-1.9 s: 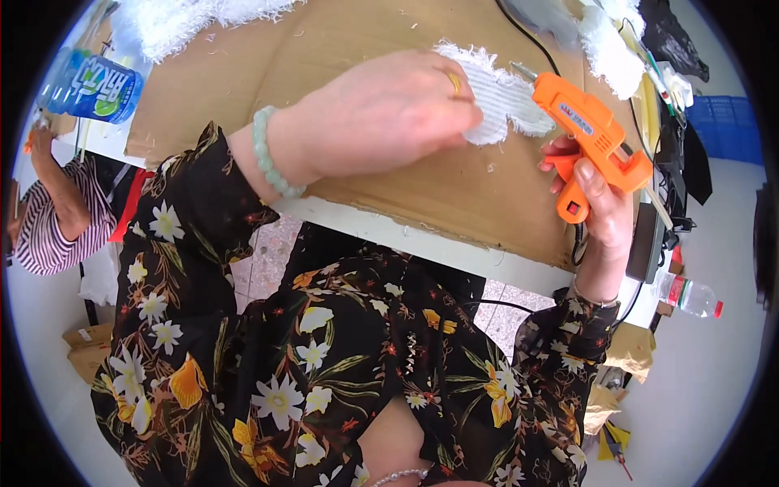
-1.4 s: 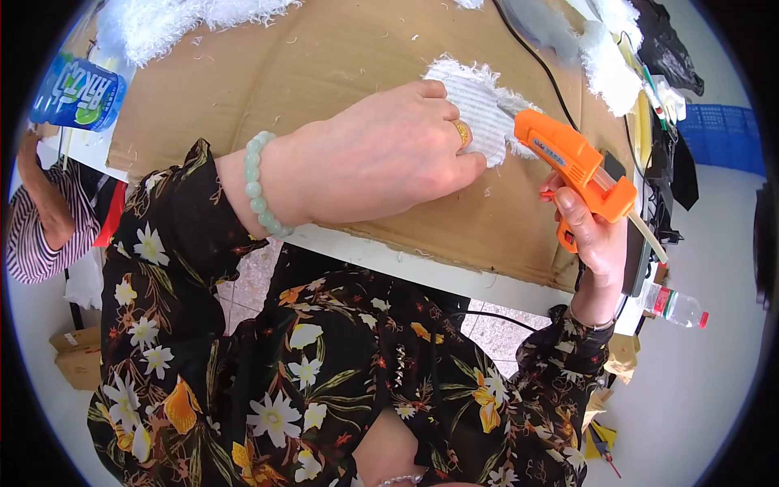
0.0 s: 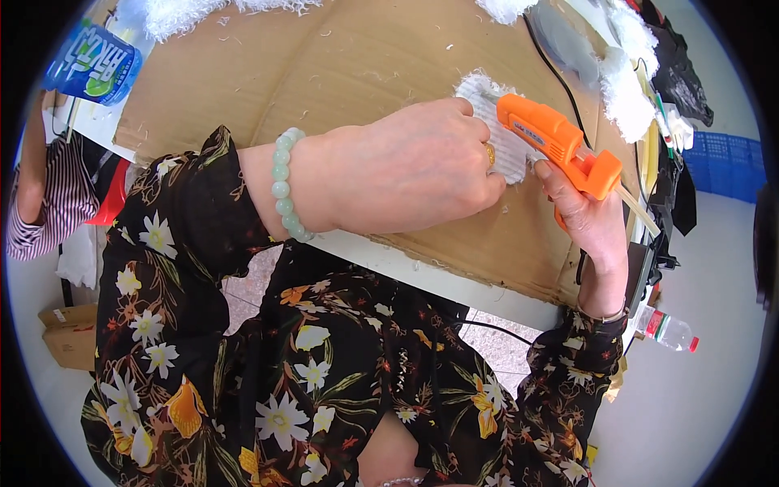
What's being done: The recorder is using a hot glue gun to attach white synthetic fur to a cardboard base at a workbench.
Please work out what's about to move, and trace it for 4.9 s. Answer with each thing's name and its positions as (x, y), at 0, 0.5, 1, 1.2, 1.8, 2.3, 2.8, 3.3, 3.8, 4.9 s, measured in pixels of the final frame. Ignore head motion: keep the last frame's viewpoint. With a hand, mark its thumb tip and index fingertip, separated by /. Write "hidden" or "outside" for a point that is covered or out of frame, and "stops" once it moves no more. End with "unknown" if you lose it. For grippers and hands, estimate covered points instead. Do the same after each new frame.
orange hot glue gun: (560, 144) (557, 146) (556, 150) (563, 148) (580, 162) (567, 160) (592, 171) (578, 180) (550, 162) (536, 139)
wing-shaped white fur piece: (494, 127) (496, 129) (495, 134) (495, 129) (503, 126) (489, 129) (489, 129) (486, 132) stops
left hand: (455, 184)/(452, 178) (449, 194)/(467, 178) (450, 195)/(470, 181) (450, 194)/(467, 180) (466, 182)/(485, 167) (478, 65)/(507, 64) (474, 70)/(511, 73) (482, 80)/(521, 87) (436, 56)/(483, 52) (430, 73)/(433, 70)
right hand: (540, 167)/(545, 157) (538, 171)/(544, 159) (537, 177)/(543, 170) (542, 174)/(550, 169) (562, 184)/(566, 186) (551, 178)/(556, 181) (573, 194)/(573, 188) (561, 205)/(563, 198) (532, 187)/(537, 179) (518, 157)/(522, 155)

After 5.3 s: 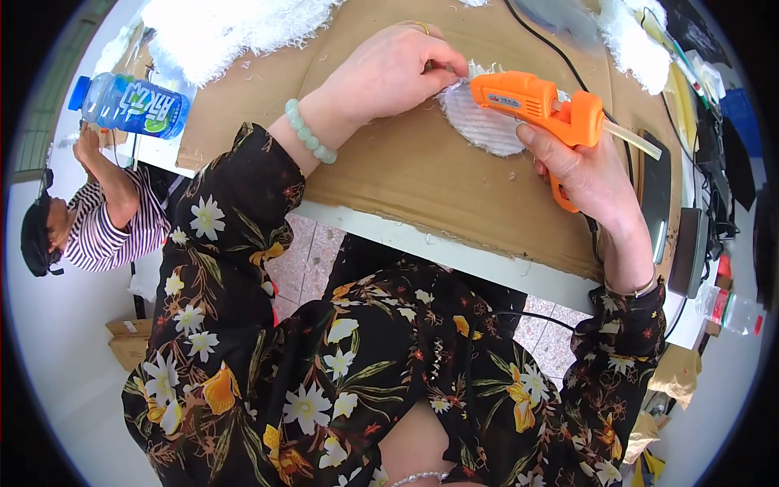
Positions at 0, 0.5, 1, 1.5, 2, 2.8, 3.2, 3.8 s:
orange hot glue gun: (538, 107) (541, 118) (543, 112) (550, 119) (555, 123) (551, 113) (549, 107) (553, 120)
wing-shaped white fur piece: (487, 114) (491, 122) (493, 120) (496, 121) (497, 126) (494, 116) (495, 115) (497, 128)
left hand: (450, 74)/(457, 73) (456, 76)/(457, 74) (439, 91)/(457, 72) (443, 98)/(463, 63) (445, 97)/(464, 63) (422, 64)/(418, 58) (436, 82)/(443, 72) (450, 89)/(450, 80)
right hand: (521, 133)/(531, 126) (528, 149)/(538, 139) (528, 140)/(536, 133) (536, 148)/(541, 139) (542, 152)/(546, 144) (535, 137)/(537, 127) (532, 125)/(540, 127) (544, 141)/(542, 132)

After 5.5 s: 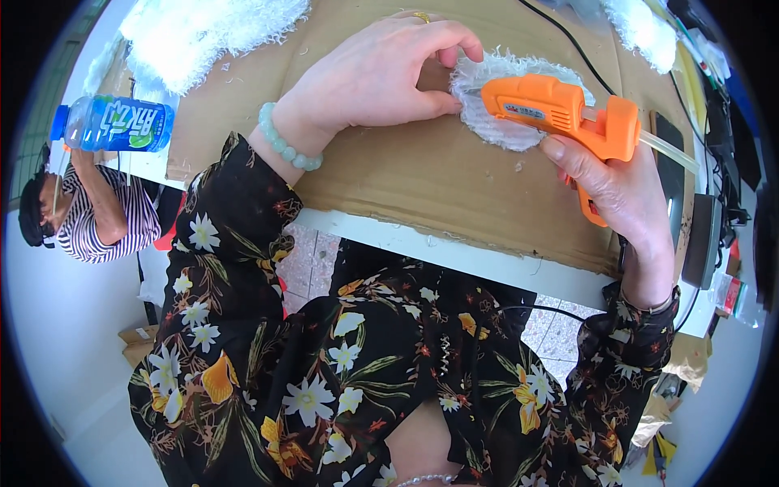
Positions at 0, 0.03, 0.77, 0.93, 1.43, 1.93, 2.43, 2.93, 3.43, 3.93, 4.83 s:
orange hot glue gun: (561, 113) (561, 113) (574, 134) (579, 139) (582, 137) (574, 140) (590, 159) (607, 170) (592, 168) (593, 169) (598, 175)
wing-shaped white fur piece: (499, 117) (499, 117) (511, 90) (514, 95) (510, 95) (523, 96) (530, 107) (537, 116) (532, 113) (536, 110) (525, 109)
left hand: (441, 96)/(474, 56) (440, 96)/(475, 56) (456, 91)/(490, 55) (465, 88)/(489, 57) (459, 61)/(468, 40) (456, 141)/(458, 134) (471, 143)/(477, 134) (477, 149)/(504, 125) (476, 143)/(504, 118) (483, 127)/(488, 121) (479, 190)/(496, 158)
right hand: (546, 147)/(554, 126) (546, 147)/(555, 126) (561, 166)/(569, 146) (567, 170)/(574, 151) (570, 170)/(571, 154) (558, 169)/(567, 151) (574, 189)/(577, 176) (601, 198)/(594, 176) (575, 200)/(577, 179) (581, 196)/(578, 178) (586, 201)/(584, 183)

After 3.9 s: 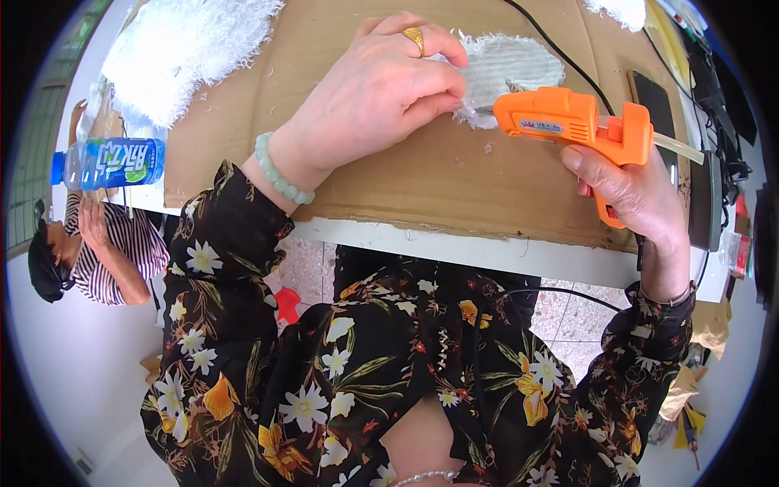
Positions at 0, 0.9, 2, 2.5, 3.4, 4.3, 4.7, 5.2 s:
orange hot glue gun: (575, 124) (582, 130) (603, 146) (590, 143) (603, 116) (596, 124) (617, 86) (620, 57)
wing-shaped white fur piece: (499, 72) (485, 73) (489, 74) (490, 77) (490, 70) (494, 62) (468, 66) (468, 66)
left hand: (447, 101)/(448, 93) (455, 167)/(465, 130) (454, 160)/(473, 130) (448, 175)/(473, 120) (448, 175)/(473, 114) (455, 142)/(482, 88) (361, 32)/(355, 8) (470, 238)/(510, 164)
right hand: (564, 155)/(563, 138) (572, 160)/(571, 142) (593, 185)/(590, 148) (579, 184)/(575, 150) (587, 151)/(589, 137) (581, 162)/(586, 150) (625, 109)/(607, 122) (617, 54)/(594, 73)

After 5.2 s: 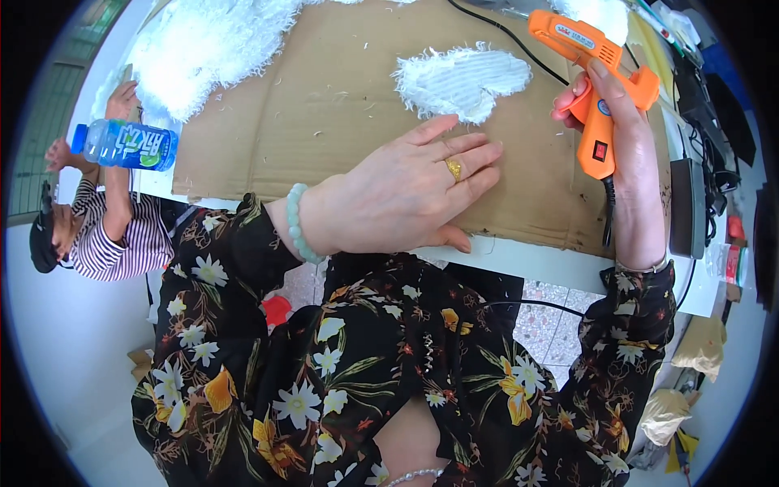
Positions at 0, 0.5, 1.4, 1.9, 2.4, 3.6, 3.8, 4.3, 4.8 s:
orange hot glue gun: (599, 68) (594, 76) (582, 80) (579, 83) hidden (572, 90) (574, 89) (573, 89) (575, 83)
wing-shaped white fur piece: (460, 82) (464, 76) (451, 59) (450, 66) (443, 67) (438, 69) (440, 67) (443, 62) (438, 59)
left hand: (457, 243)/(496, 171) (433, 192)/(451, 120) (434, 135)/(438, 90) (442, 143)/(455, 98) (434, 137)/(440, 84) (424, 185)/(448, 114) (424, 164)/(443, 94) (436, 120)/(449, 79) (441, 140)/(443, 94)
right hand: (596, 65)/(576, 86) (597, 70)/(572, 95) (577, 81)/(552, 79) (579, 82)/(559, 106) unknown

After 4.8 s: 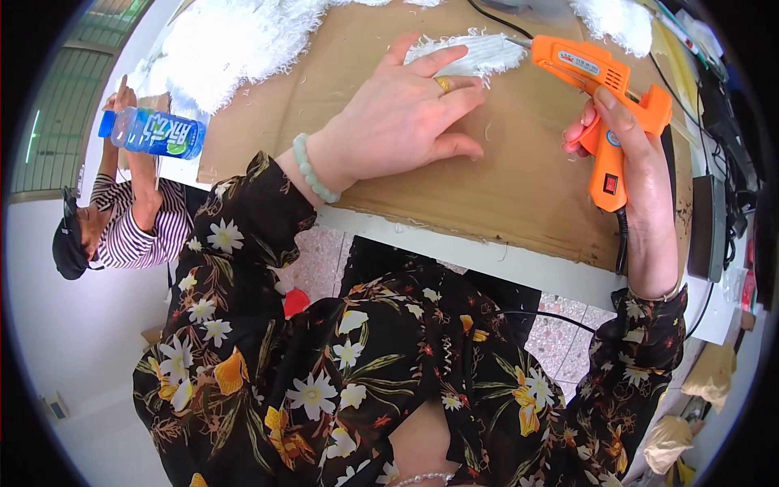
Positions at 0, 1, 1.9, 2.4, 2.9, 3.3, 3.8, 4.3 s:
orange hot glue gun: (604, 91) (604, 77) (609, 87) (631, 78) (631, 78) (632, 85) (604, 67) (613, 57)
wing-shaped white fur piece: (469, 58) (460, 61) (460, 61) (460, 61) (510, 54) (494, 93) (510, 96) (521, 90)
left hand: (470, 141)/(474, 95) (345, 52)/(349, 40) (391, 35)/(421, 17) (433, 45)/(447, 27) (493, 71)/(489, 62) (476, 132)/(475, 120) (502, 98)/(503, 73) (513, 94)/(520, 66)
right hand: (604, 88)/(586, 117) (609, 84)/(591, 109) (611, 90)/(592, 114) (631, 78)/(608, 100) (631, 74)/(609, 95) (633, 81)/(610, 99) (604, 67)/(578, 67) (614, 57)/(589, 62)

